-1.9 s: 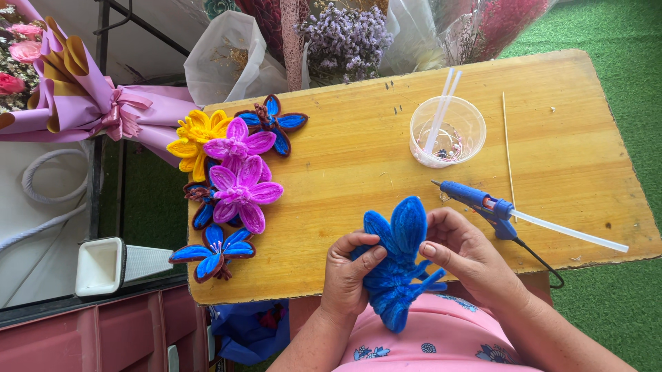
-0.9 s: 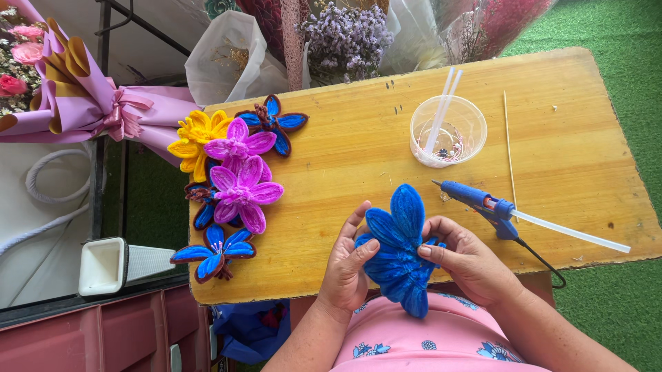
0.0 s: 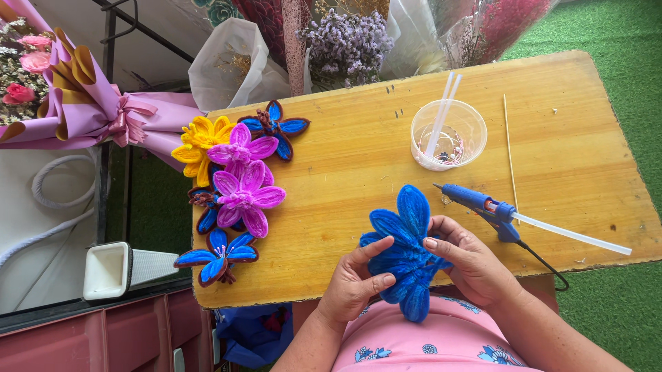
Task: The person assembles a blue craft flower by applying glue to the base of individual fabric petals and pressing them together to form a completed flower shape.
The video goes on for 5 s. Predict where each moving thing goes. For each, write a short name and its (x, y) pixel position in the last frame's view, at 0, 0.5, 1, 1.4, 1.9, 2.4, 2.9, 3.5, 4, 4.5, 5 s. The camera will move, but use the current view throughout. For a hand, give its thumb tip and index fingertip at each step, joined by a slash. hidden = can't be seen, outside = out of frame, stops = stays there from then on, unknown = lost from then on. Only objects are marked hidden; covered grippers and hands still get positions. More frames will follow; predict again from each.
blue pipe-cleaner petal flower: (405, 253) (407, 255) (402, 254) (394, 253) (382, 248) (375, 247) (383, 257) (389, 266) (389, 267) (382, 262) (380, 242)
blue hot glue gun: (484, 207) (484, 207) (484, 207) (484, 207) (484, 207) (484, 207) (505, 219) (506, 265) (501, 265) (501, 252) (490, 226)
left hand: (393, 280)/(391, 240) (390, 280)/(395, 243) (381, 277)/(389, 244) (374, 272)/(377, 241) (362, 267)/(362, 236) (356, 266)/(355, 232) (360, 276)/(361, 240) (363, 279)/(371, 246) (365, 282)/(371, 248) (356, 275)/(364, 241) (375, 247)/(378, 227)
right hand: (428, 241)/(425, 230) (425, 250)/(426, 239) (430, 249)/(426, 235) (443, 237)/(427, 228) (438, 256)/(434, 242) (504, 238)/(517, 219) (501, 236)/(491, 227) (504, 281)/(495, 253) (497, 279)/(488, 256) (499, 267)/(494, 246) (486, 243)/(475, 235)

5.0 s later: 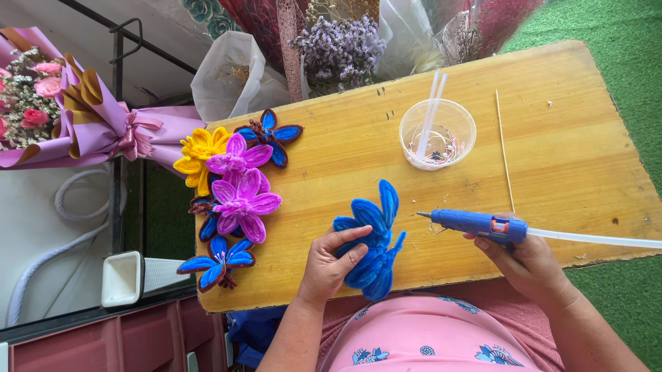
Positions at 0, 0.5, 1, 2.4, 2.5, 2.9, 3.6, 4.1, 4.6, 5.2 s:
blue pipe-cleaner petal flower: (372, 244) (352, 248) (343, 241) (343, 241) (343, 241) (337, 241) (345, 271) (365, 267) (369, 263) (373, 243)
left hand: (367, 249)/(369, 229) (343, 246)/(336, 212) (334, 258)/(320, 215) (356, 297)/(316, 249) (358, 287)/(323, 242) (329, 276)/(318, 234) (308, 265)/(351, 246) (336, 270)/(356, 238) (336, 264)/(359, 247) (340, 259)/(351, 235)
right hand: (480, 241)/(470, 234) (474, 238)/(469, 231) (476, 238)/(474, 230) (398, 234)/(389, 215) (382, 223)/(366, 206) (367, 218)/(344, 211) (387, 237)/(384, 235) (395, 257)/(403, 243) (397, 256)/(405, 241) (393, 240)/(395, 225)

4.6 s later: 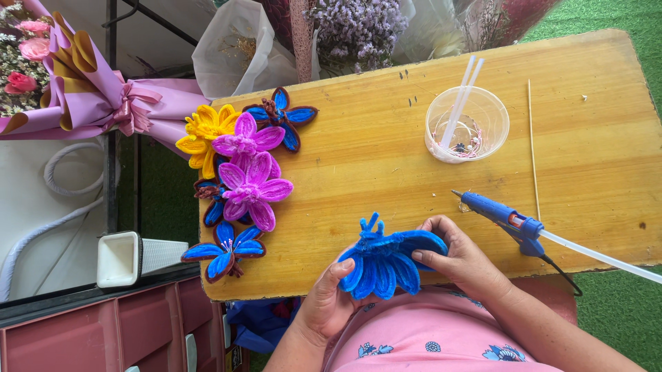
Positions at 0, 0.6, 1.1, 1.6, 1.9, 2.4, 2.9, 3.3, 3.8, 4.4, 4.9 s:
blue pipe-cleaner petal flower: (385, 259) (392, 239) (376, 234) (374, 235) (373, 231) (379, 230) (382, 231) (384, 233) (381, 236) stops
left hand: (354, 261)/(375, 242) (357, 254)/(370, 230) (332, 256)/(318, 206) (360, 282)/(351, 260) (378, 254)/(370, 256) (382, 253)/(382, 258) (392, 247)/(382, 239) (397, 255)/(390, 241) (395, 257)/(389, 243) (396, 259)/(395, 247) (394, 260)/(396, 250)
right hand: (414, 253)/(423, 237) (413, 236)/(416, 222) (424, 234)/(402, 203) (433, 271)/(434, 243) (428, 266)/(423, 238) (425, 256)/(423, 237) (418, 244)/(411, 229) (418, 245)/(413, 233) (416, 245)/(417, 234) stops

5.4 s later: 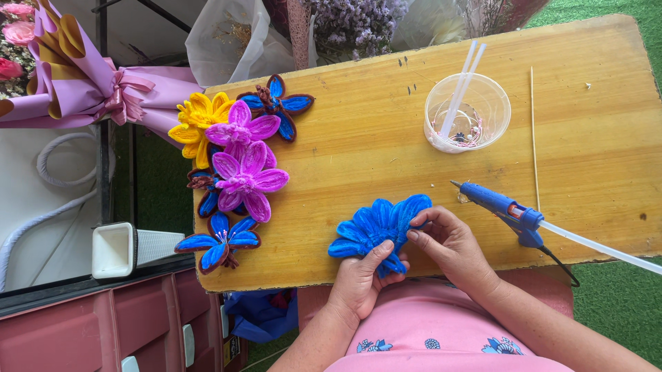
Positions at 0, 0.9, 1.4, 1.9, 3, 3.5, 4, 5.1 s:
blue pipe-cleaner petal flower: (380, 231) (379, 229) (375, 229) (376, 226) (375, 223) (372, 228) (369, 223) (382, 223)
blue hot glue gun: (503, 208) (503, 208) (503, 208) (503, 208) (503, 208) (503, 208) (503, 208) (474, 255)
left hand: (389, 243)/(394, 237) (384, 240)/(384, 224) (386, 232)/(376, 219) (383, 230)/(373, 221) (379, 238)/(375, 224) (386, 249)/(390, 245) (381, 244)/(389, 238) (396, 244)/(404, 241)
right hand: (410, 235)/(415, 226) (411, 231)/(416, 221) (405, 237)/(410, 228) (405, 233)/(412, 224) (411, 218)/(408, 212) (404, 231)/(398, 207) (524, 253)/(539, 240) (476, 267)/(474, 248)

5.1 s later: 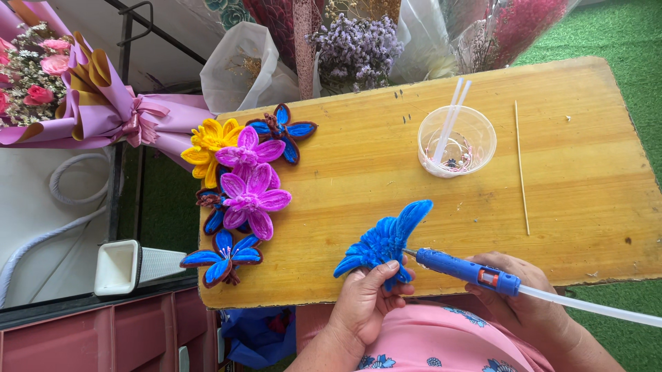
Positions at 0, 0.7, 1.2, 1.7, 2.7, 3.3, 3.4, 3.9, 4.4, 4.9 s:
blue pipe-cleaner petal flower: (382, 242) (380, 244) (381, 244) (383, 246) (392, 242) (409, 249) stops
blue hot glue gun: (469, 272) (475, 267) (476, 271) (475, 274) (496, 276) (490, 279) (489, 282) (482, 279) (484, 280) (477, 285)
left hand: (395, 262)/(402, 259) (395, 264)/(400, 262) (395, 266)/(400, 263) (395, 265)/(399, 261) (401, 266)/(404, 266) (406, 272)/(386, 281) stops
right hand: (472, 284)/(469, 266) (475, 282)/(476, 264) (475, 283)/(477, 267) (475, 286)/(475, 268) (494, 291)/(489, 277) (492, 295)/(489, 279) (491, 297)/(488, 281) (486, 293)/(482, 279) (489, 293)/(485, 276) (480, 300)/(480, 274)

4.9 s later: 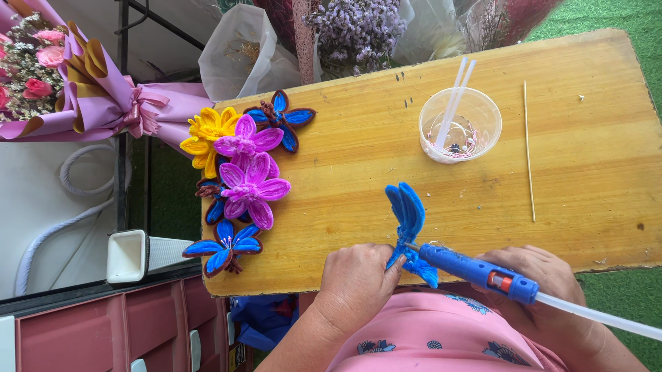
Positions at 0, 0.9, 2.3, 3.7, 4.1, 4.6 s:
blue pipe-cleaner petal flower: (409, 236) (343, 213) (378, 225) stops
blue hot glue gun: (479, 273) (484, 206) (479, 198) stops
left hand: (405, 258)/(384, 269) (338, 234)/(321, 262) (371, 244)/(369, 266) (355, 238)/(363, 234) (363, 243)/(368, 235) (360, 245)/(367, 241)
right hand: (481, 288)/(483, 263) (487, 224)/(482, 210) (414, 237)/(407, 217) (405, 228)/(396, 223) (399, 224)/(396, 220) (395, 229)/(397, 221)

